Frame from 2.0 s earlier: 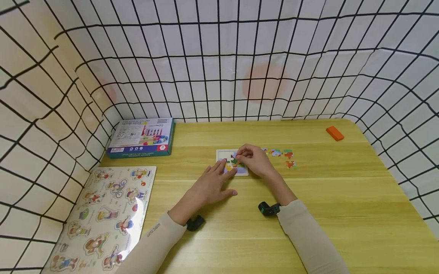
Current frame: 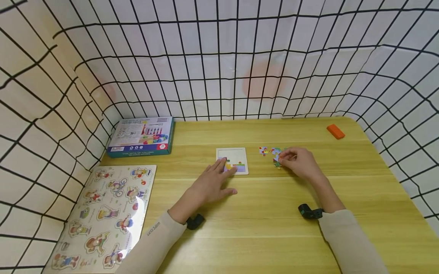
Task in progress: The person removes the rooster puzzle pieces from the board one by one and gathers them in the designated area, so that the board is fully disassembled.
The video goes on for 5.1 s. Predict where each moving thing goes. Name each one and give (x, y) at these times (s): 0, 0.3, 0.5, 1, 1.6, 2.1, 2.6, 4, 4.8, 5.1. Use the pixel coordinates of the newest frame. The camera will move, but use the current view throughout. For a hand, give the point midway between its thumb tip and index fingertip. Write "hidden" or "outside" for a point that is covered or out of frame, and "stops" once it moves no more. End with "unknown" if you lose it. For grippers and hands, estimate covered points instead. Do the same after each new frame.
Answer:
right hand: (281, 159) (282, 159) (282, 160) (283, 155) (274, 151) (248, 153) (234, 156) (230, 158) stops

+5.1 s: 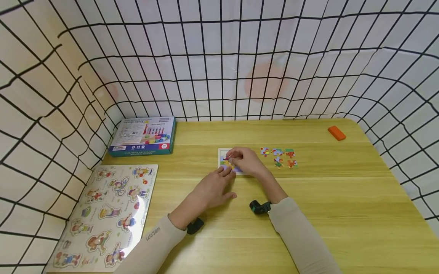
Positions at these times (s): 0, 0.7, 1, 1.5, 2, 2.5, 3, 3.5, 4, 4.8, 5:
blue, yellow and red puzzle piece: (226, 161) (227, 161) (230, 160) (248, 154) (261, 158) (265, 159) (265, 159) (265, 159) (264, 159) hidden hidden
right hand: (232, 158) (232, 157) (236, 155) (256, 153) (267, 155) (271, 158) (271, 159) (271, 157) (268, 155) (245, 160) (243, 161)

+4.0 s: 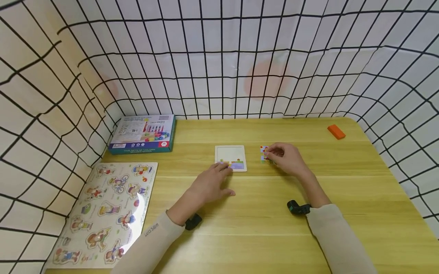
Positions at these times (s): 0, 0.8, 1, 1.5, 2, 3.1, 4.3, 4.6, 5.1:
purple corner puzzle piece with green edge: (239, 164) (239, 164) (239, 164) (239, 164) (238, 164) (239, 164) (244, 162) (256, 161) (277, 162)
right hand: (268, 153) (245, 159) (242, 160) (242, 161) (242, 161) (242, 161) (249, 159) (260, 158) (280, 158)

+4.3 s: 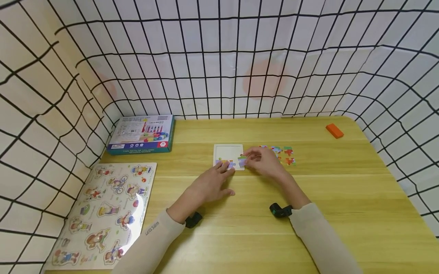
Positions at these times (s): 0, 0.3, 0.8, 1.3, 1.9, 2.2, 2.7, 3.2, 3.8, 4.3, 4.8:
purple corner puzzle piece with green edge: (242, 161) (254, 160) (275, 161) (292, 166) (294, 172) stops
right hand: (248, 159) (259, 158) (279, 158) (296, 163) (298, 169) (298, 171) (297, 168) (286, 156) (252, 155) (238, 159) (237, 160)

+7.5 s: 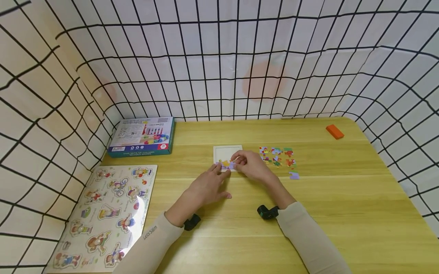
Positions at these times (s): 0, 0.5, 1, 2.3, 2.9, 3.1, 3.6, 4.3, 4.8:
purple and yellow puzzle piece: (229, 164) (229, 164) (229, 164) (277, 167) (280, 173) stops
right hand: (236, 163) (236, 163) (238, 162) (282, 165) (286, 171) (286, 172) (286, 172) (281, 168) (258, 159)

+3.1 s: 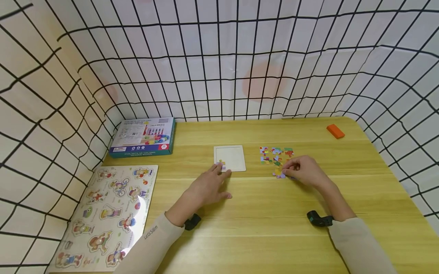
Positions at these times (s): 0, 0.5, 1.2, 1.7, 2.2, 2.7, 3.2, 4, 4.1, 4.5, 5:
right hand: (286, 171) (286, 172) (282, 167) (259, 159) (241, 159) (233, 159) (229, 160) (227, 162) stops

